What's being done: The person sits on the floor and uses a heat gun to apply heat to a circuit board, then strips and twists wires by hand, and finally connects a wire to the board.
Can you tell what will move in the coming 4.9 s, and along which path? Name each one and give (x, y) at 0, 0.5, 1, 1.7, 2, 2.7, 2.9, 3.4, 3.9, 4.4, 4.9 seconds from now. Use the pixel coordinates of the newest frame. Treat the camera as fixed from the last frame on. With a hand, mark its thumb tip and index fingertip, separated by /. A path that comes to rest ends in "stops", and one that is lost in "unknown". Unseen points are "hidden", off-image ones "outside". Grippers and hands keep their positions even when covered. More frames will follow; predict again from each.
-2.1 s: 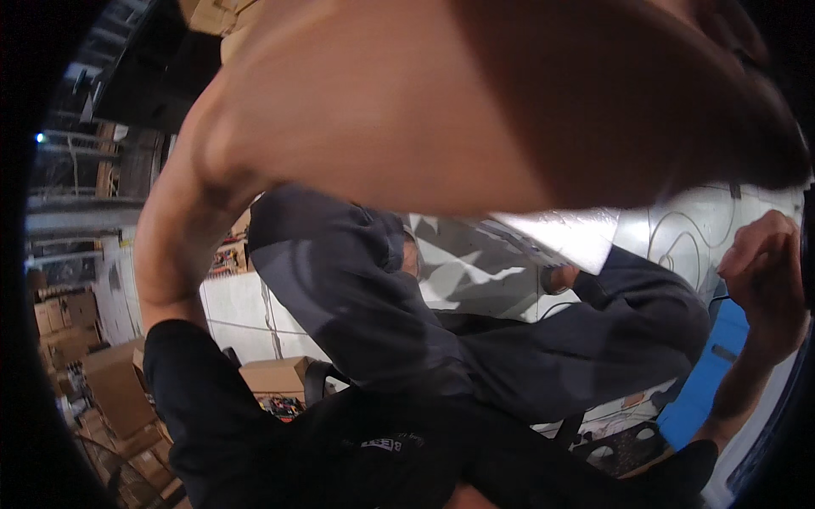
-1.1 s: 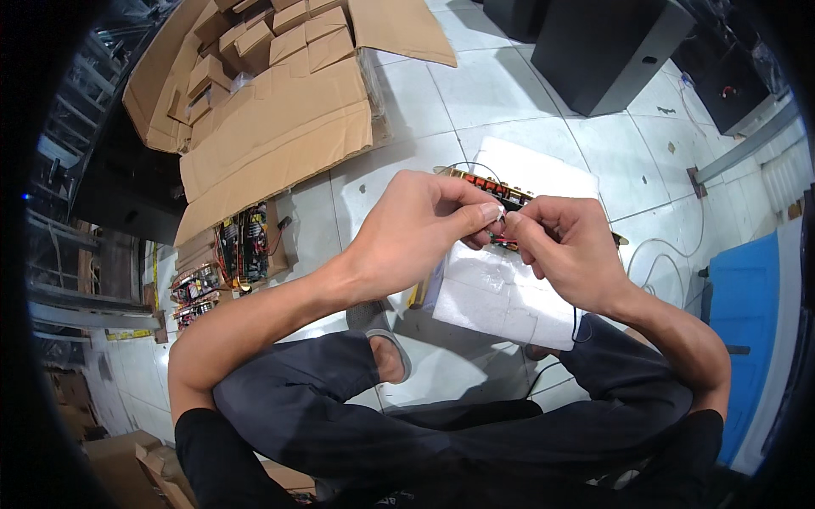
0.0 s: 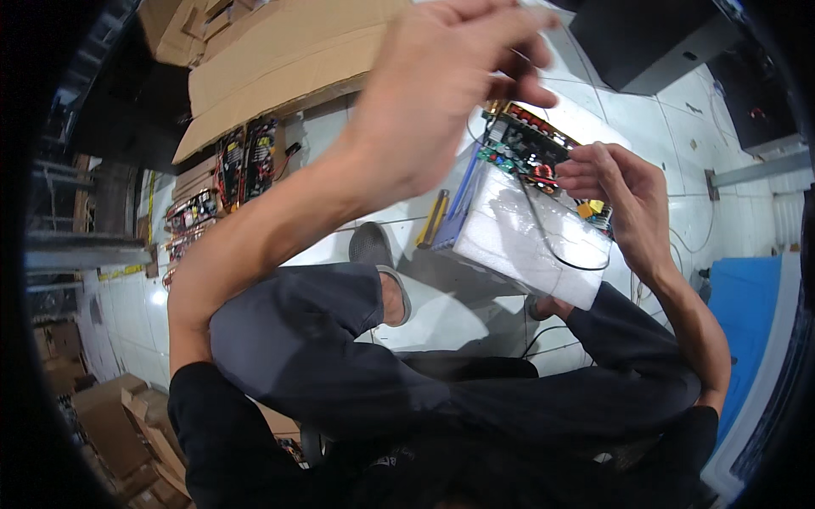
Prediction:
black cable with white connector: (540, 227) (505, 201) (563, 227) (552, 246) (562, 256) (577, 278) (553, 284) (679, 204) stops
teal TOTAL hot glue gun: (660, 355) (660, 355) (629, 363) (663, 361) (745, 418) (748, 420) (688, 361) (669, 349) stops
left hand: (518, 3)/(538, 16) (411, 10)/outside (557, 55)/(551, 39) (616, 121)/(613, 143) (656, 150)/(630, 180) (682, 174)/(675, 201) (651, 181)/(636, 209) (660, 209)/(648, 233) (668, 219)/(653, 236) stops
right hand: (594, 149)/(572, 156) (729, 173)/(714, 169) (620, 385)/(632, 381) (643, 376)/(647, 375) (757, 415)/(760, 391) (705, 482)/(697, 363) (660, 423)/(631, 337) (627, 383)/(618, 332) (625, 375)/(620, 333) (623, 372)/(617, 336) (627, 373)/(617, 339)

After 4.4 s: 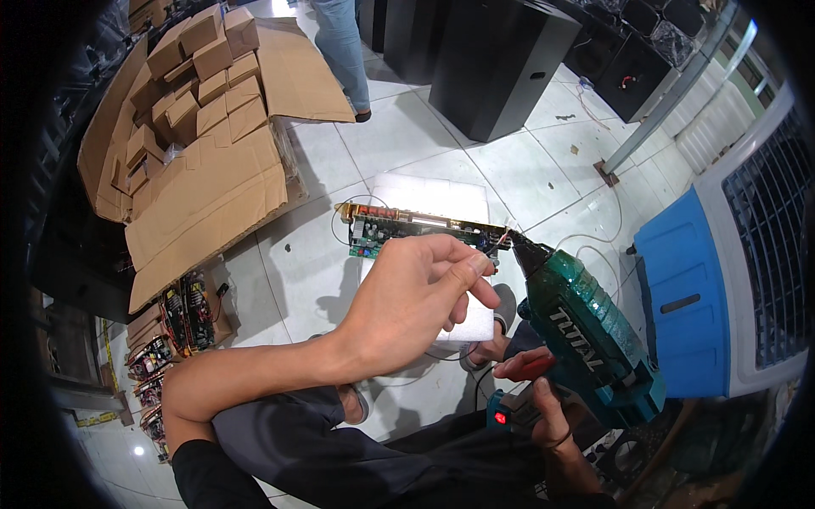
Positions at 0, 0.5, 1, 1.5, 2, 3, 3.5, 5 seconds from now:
right hand: (533, 382)/(519, 357) (534, 382)/(519, 360) (533, 383)/(517, 364) (531, 384)/(517, 362) (532, 382)/(515, 362) (528, 391)/(509, 375) (528, 388)/(511, 374) (527, 390)/(516, 364)

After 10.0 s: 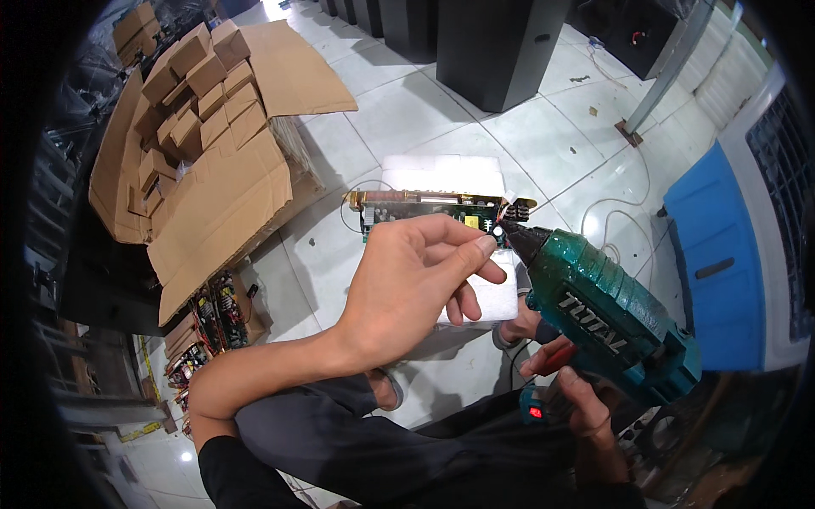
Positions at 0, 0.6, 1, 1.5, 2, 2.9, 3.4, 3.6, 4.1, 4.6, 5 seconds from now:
black cable with white connector: (498, 219) (496, 218) (496, 219) (455, 292) (456, 292) (458, 287) (457, 288) (467, 270) (492, 227) stops
left hand: (488, 244)/(489, 254) (479, 234)/(489, 254) stops

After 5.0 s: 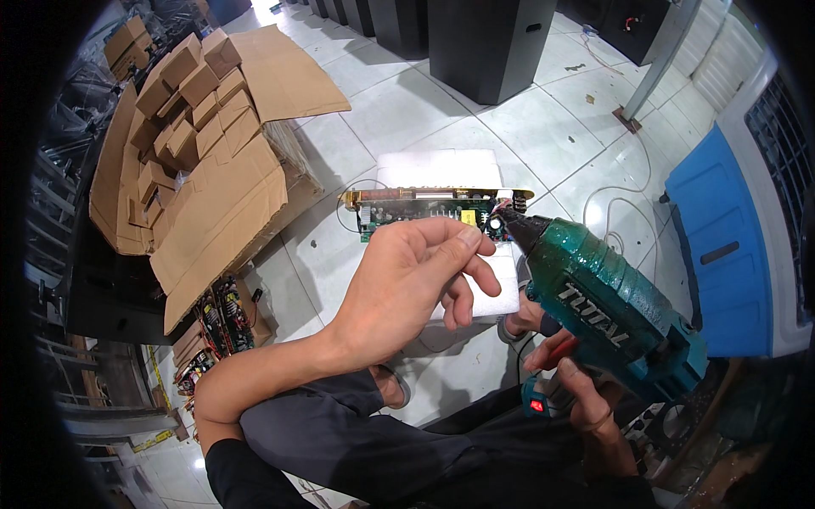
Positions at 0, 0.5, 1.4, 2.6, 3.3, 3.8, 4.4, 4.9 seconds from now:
black cable with white connector: (489, 219) (488, 217) (485, 218) (469, 259) (468, 263) (458, 272) (493, 223) (489, 220)

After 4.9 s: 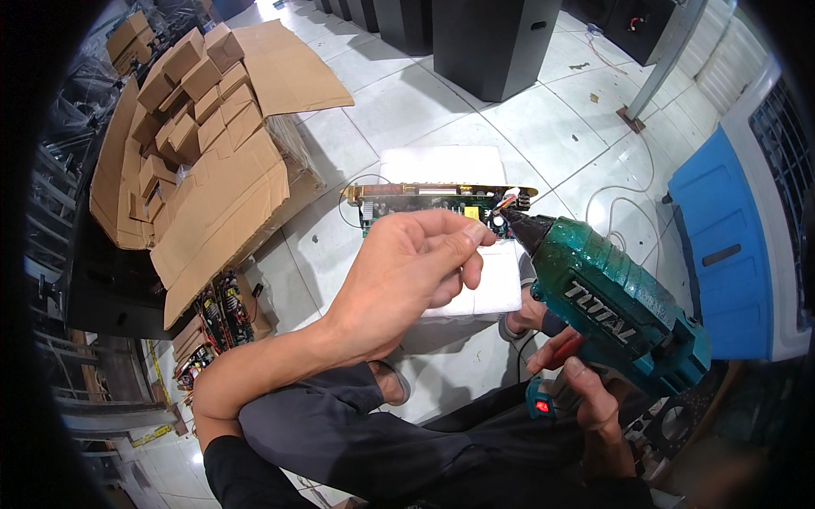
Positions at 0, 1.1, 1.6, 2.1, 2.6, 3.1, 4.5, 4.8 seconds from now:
black cable with white connector: (494, 216) (491, 218) (491, 219) (495, 220) (489, 224) (487, 225) (484, 234) (484, 224)
left hand: (481, 224)/(491, 244) (482, 235)/(483, 240) (481, 238)/(478, 241) (484, 244)/(479, 247) (481, 246)/(474, 247) (481, 247)/(470, 248) (475, 253)/(464, 258) (479, 242)/(472, 247)

